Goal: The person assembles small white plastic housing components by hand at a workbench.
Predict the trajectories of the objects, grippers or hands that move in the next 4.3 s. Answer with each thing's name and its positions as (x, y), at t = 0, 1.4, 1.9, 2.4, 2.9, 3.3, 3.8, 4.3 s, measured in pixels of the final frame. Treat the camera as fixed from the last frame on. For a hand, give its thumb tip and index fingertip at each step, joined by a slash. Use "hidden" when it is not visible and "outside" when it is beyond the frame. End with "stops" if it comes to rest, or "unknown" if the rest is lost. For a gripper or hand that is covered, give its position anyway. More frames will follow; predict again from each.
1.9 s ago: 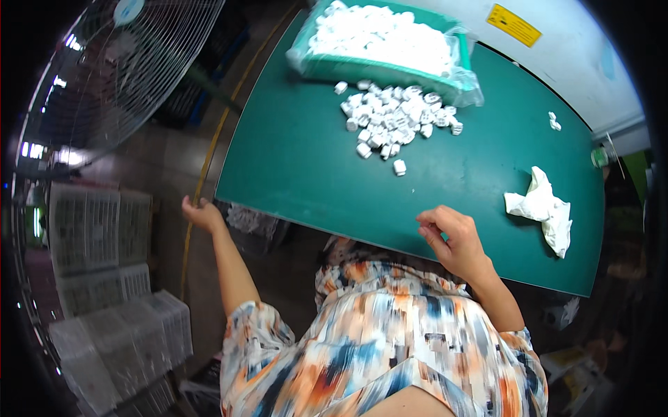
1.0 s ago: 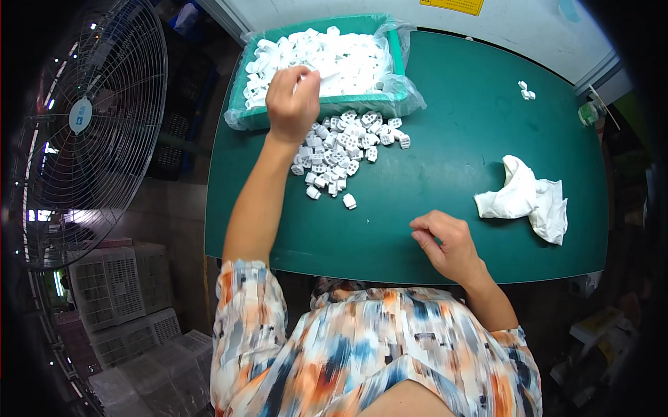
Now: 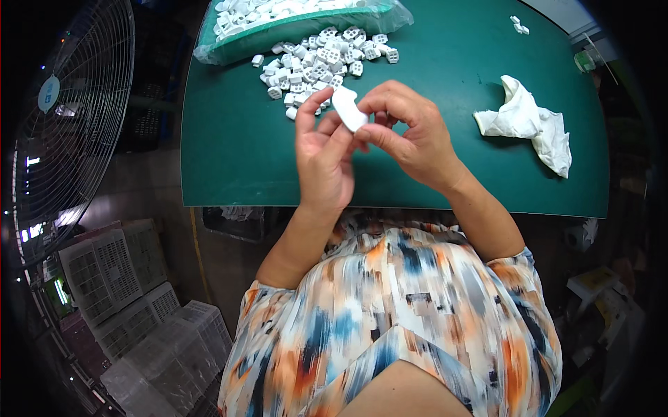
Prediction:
white oval plastic housing shell: (349, 108) (370, 115) (385, 124) (394, 142) (400, 162) (400, 162) (404, 160) (393, 137)
small white plastic insert block: (392, 56) (392, 140) (393, 144) (394, 149) (395, 155) (397, 154) (402, 146) (392, 123)
left hand: (352, 122)/(326, 90) (362, 119)/(350, 103) (375, 137)/(372, 110) (375, 145)/(383, 143) (380, 167)/(383, 169) (382, 162)/(385, 163) (382, 155)/(391, 161) (386, 132)/(376, 130)
right hand: (361, 133)/(362, 114) (396, 147)/(400, 135) (394, 132)/(400, 119) (396, 133)/(401, 113) (409, 151)/(408, 138) (412, 149)/(414, 135) (411, 157)/(418, 138) (406, 133)/(407, 115)

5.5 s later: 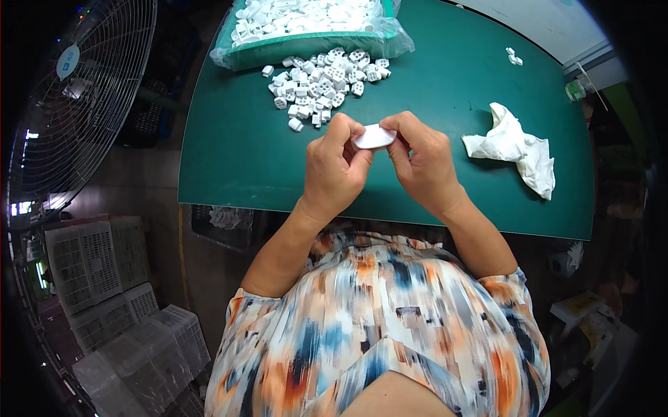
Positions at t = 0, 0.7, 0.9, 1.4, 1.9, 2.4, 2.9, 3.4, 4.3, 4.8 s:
white oval plastic housing shell: (374, 138) (328, 195) (240, 225) (194, 220) hidden hidden hidden hidden hidden hidden
white oval plastic housing shell: hidden hidden hidden hidden hidden hidden hidden (328, 55) (370, 129) (361, 143)
left hand: (367, 138)/(359, 137) (311, 199)/(309, 203) (234, 234)/(229, 229) (191, 223)/(190, 220) (145, 152)/(139, 146) (298, 34)/(297, 23) (264, 23)/(264, 11) (310, 46)/(331, 57) (365, 140)/(348, 114) (352, 139)/(353, 121)
right hand: (393, 137)/(392, 134) (341, 189)/(330, 183) (335, 193)/(321, 180) (367, 190)/(365, 184) (372, 184)/(371, 177) (405, 169)/(406, 164) (400, 161)/(402, 155) (405, 125)/(403, 114) (390, 136)/(375, 117) (383, 144)/(373, 131)

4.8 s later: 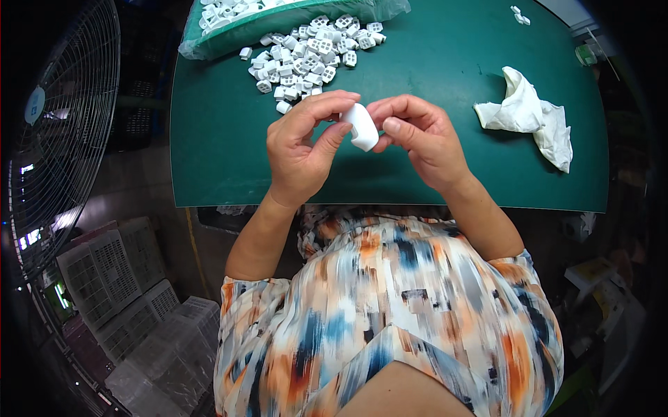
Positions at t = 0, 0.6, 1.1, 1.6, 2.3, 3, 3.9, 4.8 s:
white oval plastic housing shell: (360, 126) (351, 133) (295, 138) (308, 127) (310, 122) (363, 118) (388, 140) (388, 178)
small white plastic insert block: (350, 58) (350, 58) (350, 58) (350, 58) (374, 70) (381, 139) hidden (381, 165)
left hand: (349, 122)/(347, 102) (346, 153)/(334, 132) (292, 151)/(282, 138) (304, 143)/(293, 127) (307, 138)/(297, 121) (347, 136)/(345, 106) (367, 149)/(374, 137) (370, 173)/(373, 168)
right hand: (385, 126)/(372, 110) (353, 123)/(357, 114) (361, 70)/(370, 56) (363, 66)/(365, 60) (380, 74)/(370, 59) (388, 148)/(385, 123) (386, 143)/(398, 120) (399, 161)/(404, 152)

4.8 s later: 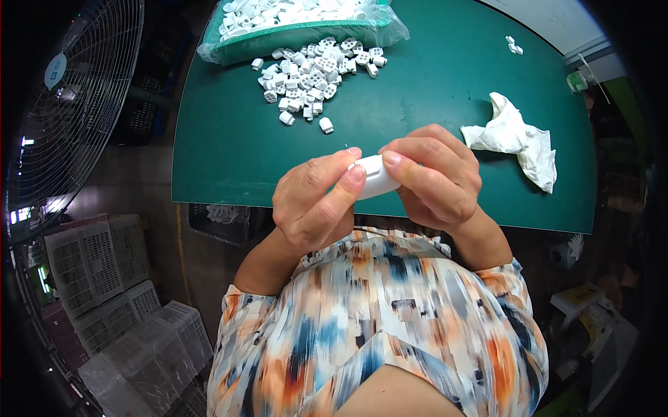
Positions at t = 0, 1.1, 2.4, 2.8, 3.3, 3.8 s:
white oval plastic housing shell: (375, 177) (363, 140) (370, 150) (313, 189) hidden hidden
left hand: (359, 174)/(362, 166) (359, 143)/(344, 137) (358, 153)/(352, 154) (301, 190)/(296, 188) (177, 236)/(165, 240) (297, 24)/(293, 19)
right hand: (385, 165)/(390, 154) (383, 139)/(386, 138) (386, 148)/(381, 144) (339, 181)/(327, 177) (331, 193)/(320, 189) (360, 177)/(359, 170)

